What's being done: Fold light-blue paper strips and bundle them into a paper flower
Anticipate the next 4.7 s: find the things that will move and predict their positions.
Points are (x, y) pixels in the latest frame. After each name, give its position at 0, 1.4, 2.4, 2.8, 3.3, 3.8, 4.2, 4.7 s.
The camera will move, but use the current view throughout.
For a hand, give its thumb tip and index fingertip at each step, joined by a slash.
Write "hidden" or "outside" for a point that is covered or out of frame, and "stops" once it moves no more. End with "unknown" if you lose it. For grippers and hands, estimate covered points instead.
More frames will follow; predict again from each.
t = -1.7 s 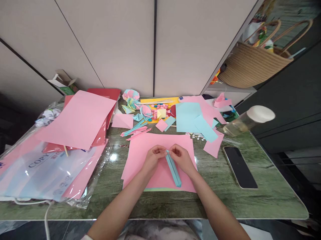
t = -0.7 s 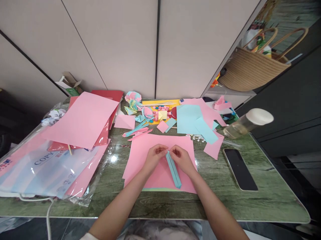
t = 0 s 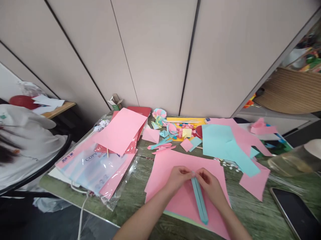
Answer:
light-blue folded paper strip: (200, 199) (192, 198) (195, 198) (194, 198) (194, 203) (192, 198) (190, 194) (190, 195)
left hand: (196, 175)/(194, 176) (194, 174)/(192, 175) (195, 175)/(193, 175) (196, 176)/(194, 178) (198, 181)/(198, 182) (195, 176)/(194, 179) (194, 175)/(193, 177) (195, 174)/(192, 175)
right hand: (195, 174)/(197, 178) (207, 182)/(206, 175) (220, 219)/(216, 207) (197, 173)/(198, 179) (198, 174)/(201, 180) (198, 174)/(201, 181) (198, 174)/(198, 179) (197, 174)/(197, 178)

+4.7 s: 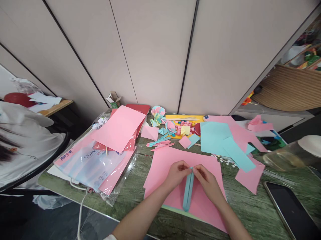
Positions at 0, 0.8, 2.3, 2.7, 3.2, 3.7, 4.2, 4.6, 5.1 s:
light-blue folded paper strip: (188, 190) (192, 167) (193, 161) (194, 161) (195, 162) (196, 164) (198, 169) (198, 169) (201, 166)
left hand: (193, 170)/(190, 171) (183, 163)/(181, 162) (178, 157)/(179, 155) (178, 158)/(179, 156) (177, 159)/(180, 157) (184, 165)/(183, 165) (191, 173)/(190, 177) (193, 174)/(191, 178) (190, 172)/(189, 176)
right hand: (194, 170)/(195, 174) (201, 169)/(200, 170) (212, 164)/(208, 163) (211, 164)/(207, 161) (213, 164)/(210, 162) (216, 163)/(212, 163) (205, 166)/(206, 158) (197, 169)/(198, 161) (216, 163)/(218, 159)

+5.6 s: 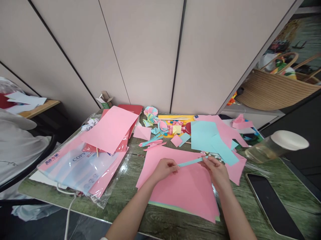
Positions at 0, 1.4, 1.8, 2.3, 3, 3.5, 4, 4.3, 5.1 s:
light-blue folded paper strip: (190, 162) (190, 172) (189, 167) (185, 164) (189, 166) (190, 166) (188, 165) stops
stacked blue and pink folded paper strips: (150, 143) (150, 143) (150, 143) (150, 143) (154, 142) (162, 150) (164, 157) (167, 158) (169, 156)
left hand: (179, 168)/(178, 171) (182, 177)/(182, 179) (182, 174)/(182, 178) (185, 169)/(184, 171) (153, 146)/(153, 142) (156, 150)/(158, 148) (164, 155)/(163, 158) (168, 159)/(166, 159) (165, 159)/(165, 160)

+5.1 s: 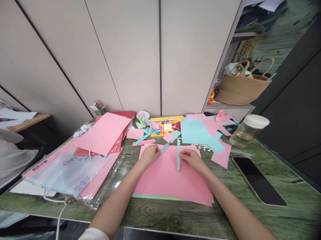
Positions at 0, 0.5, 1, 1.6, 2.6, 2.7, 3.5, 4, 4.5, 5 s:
light-blue folded paper strip: (179, 155) (183, 159) (183, 158) (182, 160) (182, 160) (182, 160) (176, 156) (172, 153) (171, 155) (174, 158)
stacked blue and pink folded paper strips: (162, 151) (175, 150) (175, 159) (173, 160) (175, 160) (175, 160) (172, 162) (167, 150) (173, 162) (176, 162)
left hand: (158, 153)/(158, 154) (169, 154)/(170, 154) (177, 161)/(174, 157) (177, 160)/(173, 152) (176, 157)/(174, 153) (176, 158)/(174, 154) (172, 160)/(171, 157) (166, 151)/(164, 149) (174, 155)/(171, 153) (178, 155)/(176, 154)
right hand: (180, 155)/(181, 158) (180, 151)/(179, 156) (177, 154)/(177, 157) (177, 153)/(177, 156) (178, 153)/(179, 156) (178, 153)/(178, 156) (163, 143)/(162, 145) (175, 137)/(174, 137) (183, 145)/(183, 145) (182, 146)/(181, 144)

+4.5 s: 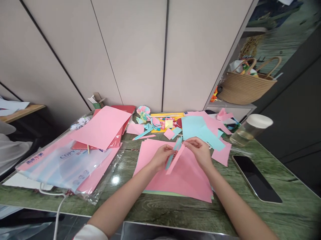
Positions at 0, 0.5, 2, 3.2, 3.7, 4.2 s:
light-blue folded paper strip: (174, 152) (176, 155) (162, 147) (167, 151) (167, 150) (172, 154)
stacked blue and pink folded paper strips: (176, 159) (179, 159) (180, 147) (168, 149) (168, 149) (174, 153)
left hand: (177, 152)/(173, 150) (181, 152)/(178, 151) (168, 145)/(168, 144) (167, 144)/(170, 147) (168, 143)/(170, 148) (176, 147)/(178, 153)
right hand: (187, 142)/(186, 142) (185, 143)/(184, 141) (185, 145)/(185, 144) (170, 156)/(173, 161) (172, 154)/(175, 161) (180, 146)/(179, 151)

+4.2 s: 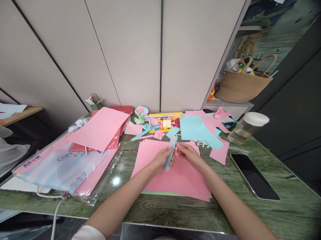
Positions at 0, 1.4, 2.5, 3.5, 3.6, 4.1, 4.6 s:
light-blue folded paper strip: (169, 154) (171, 158) (172, 159) (175, 155) (176, 155) (175, 156) (175, 146)
stacked blue and pink folded paper strips: (171, 153) (173, 156) (174, 158) (177, 153) (178, 154) (178, 156) (176, 153)
left hand: (173, 147)/(176, 153) (176, 153)/(179, 158) (178, 157)/(179, 162) (179, 158)/(180, 162) (179, 159)/(181, 163) (179, 157)/(182, 162) (175, 150)/(176, 154)
right hand: (178, 146)/(176, 151) (176, 150)/(176, 153) (178, 149)/(177, 152) (179, 150)/(179, 153) (178, 151)/(180, 155) (185, 145)/(185, 149) (180, 147)/(178, 146)

